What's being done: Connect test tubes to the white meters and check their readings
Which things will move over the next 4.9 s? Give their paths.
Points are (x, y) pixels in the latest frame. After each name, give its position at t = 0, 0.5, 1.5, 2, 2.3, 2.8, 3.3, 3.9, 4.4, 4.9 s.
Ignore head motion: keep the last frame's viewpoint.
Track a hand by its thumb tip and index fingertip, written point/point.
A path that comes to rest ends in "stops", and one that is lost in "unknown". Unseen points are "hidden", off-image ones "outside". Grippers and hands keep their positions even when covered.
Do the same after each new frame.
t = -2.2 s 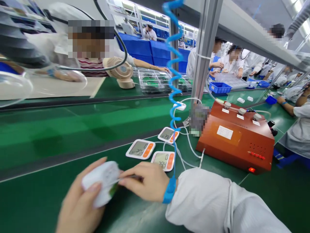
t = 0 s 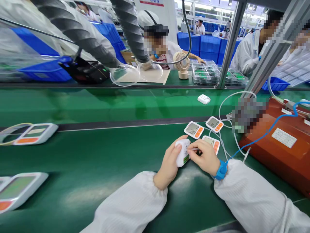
white meter with orange buttons: (183, 152) (183, 153) (182, 152) (182, 152) (180, 153) (177, 152) (181, 146) (178, 145) stops
branched translucent test tubing: (224, 148) (224, 148) (224, 148) (224, 149) (224, 149) (225, 149) (225, 150) (223, 150) (229, 162) (229, 162)
left hand: (181, 144)/(186, 137) (182, 144)/(187, 137) (183, 144)/(186, 138) (183, 144)/(185, 141) (184, 146)/(184, 141) (179, 137)/(177, 145) (172, 133)/(179, 135) (171, 132)/(175, 132) (159, 124)/(158, 125) (168, 125)/(166, 124)
right hand: (189, 150)/(187, 153) (189, 151)/(187, 154) (189, 151)/(187, 153) (189, 152)/(186, 155) (187, 150)/(185, 152) (186, 155)/(183, 151) (190, 153)/(186, 145) (187, 152)/(185, 153) (249, 145)/(243, 141) outside

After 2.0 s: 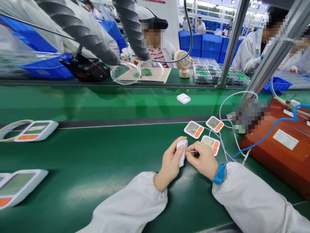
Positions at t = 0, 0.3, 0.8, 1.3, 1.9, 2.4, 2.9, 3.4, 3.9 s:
white meter with orange buttons: (182, 152) (180, 152) (177, 151) (181, 145) (178, 145) stops
branched translucent test tubing: (224, 149) (224, 149) (225, 150) (225, 150) (224, 151) (229, 163) stops
left hand: (183, 144)/(185, 140) (184, 146)/(184, 141) (179, 137)/(177, 145) (172, 132)/(179, 135) (171, 131)/(176, 132) (159, 123)/(159, 124) (168, 124)/(166, 123) (170, 126)/(168, 123) (167, 119)/(166, 121)
right hand: (188, 152)/(186, 155) (187, 150)/(185, 152) (185, 155)/(183, 151) (190, 153)/(186, 145) (187, 152)/(185, 153) (250, 146)/(244, 142) outside outside outside

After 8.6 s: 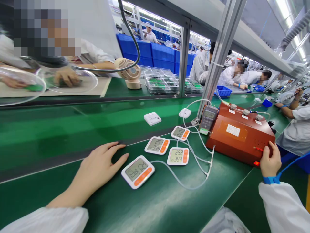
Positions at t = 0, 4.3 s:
white meter with orange buttons: (138, 172) (145, 166)
branched translucent test tubing: (200, 167) (198, 155)
left hand: (127, 153)/(123, 147) (155, 170)/(156, 158)
right hand: (268, 147)/(270, 142) (155, 164)/(154, 167)

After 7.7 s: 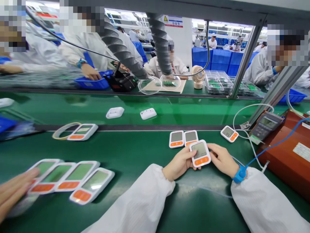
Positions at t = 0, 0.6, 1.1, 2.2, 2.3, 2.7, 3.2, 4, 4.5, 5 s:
white meter with orange buttons: (176, 138) (176, 138) (176, 138) (176, 138) (176, 138) (176, 138) (176, 138) (176, 138) (176, 138) (183, 133)
white meter with orange buttons: (200, 153) (173, 134) (166, 138) (167, 141) (167, 141) (167, 141) (167, 141) (170, 128) (192, 120) (233, 105)
white meter with orange buttons: (230, 134) (230, 134) (228, 134) (197, 158) (198, 159) (161, 129) (153, 139) hidden hidden (176, 109)
branched translucent test tubing: (236, 161) (237, 159) (222, 148) (234, 157) (236, 154) (237, 150) stops
left hand: (198, 150)/(201, 147) (179, 138)/(174, 125) (165, 134)/(165, 131) (204, 160)/(205, 151) (203, 163)/(204, 151) (166, 132)/(160, 122) (152, 136)/(153, 132) (168, 134)/(162, 123) unknown
right hand: (211, 150)/(202, 146) (209, 150)/(207, 144) (227, 139)/(231, 128) (207, 156)/(209, 161) (210, 152)/(212, 156) (211, 148)/(212, 140) (211, 146)/(211, 141) stops

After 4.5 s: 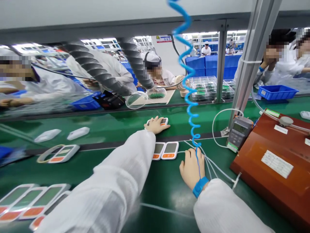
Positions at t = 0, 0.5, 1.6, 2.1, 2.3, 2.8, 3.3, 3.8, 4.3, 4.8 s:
white meter with orange buttons: (158, 150) (155, 149) (163, 117) (139, 119) stops
white meter with orange buttons: (170, 150) (168, 153) (174, 117) (149, 119) stops
white meter with orange buttons: (143, 139) (158, 124) stops

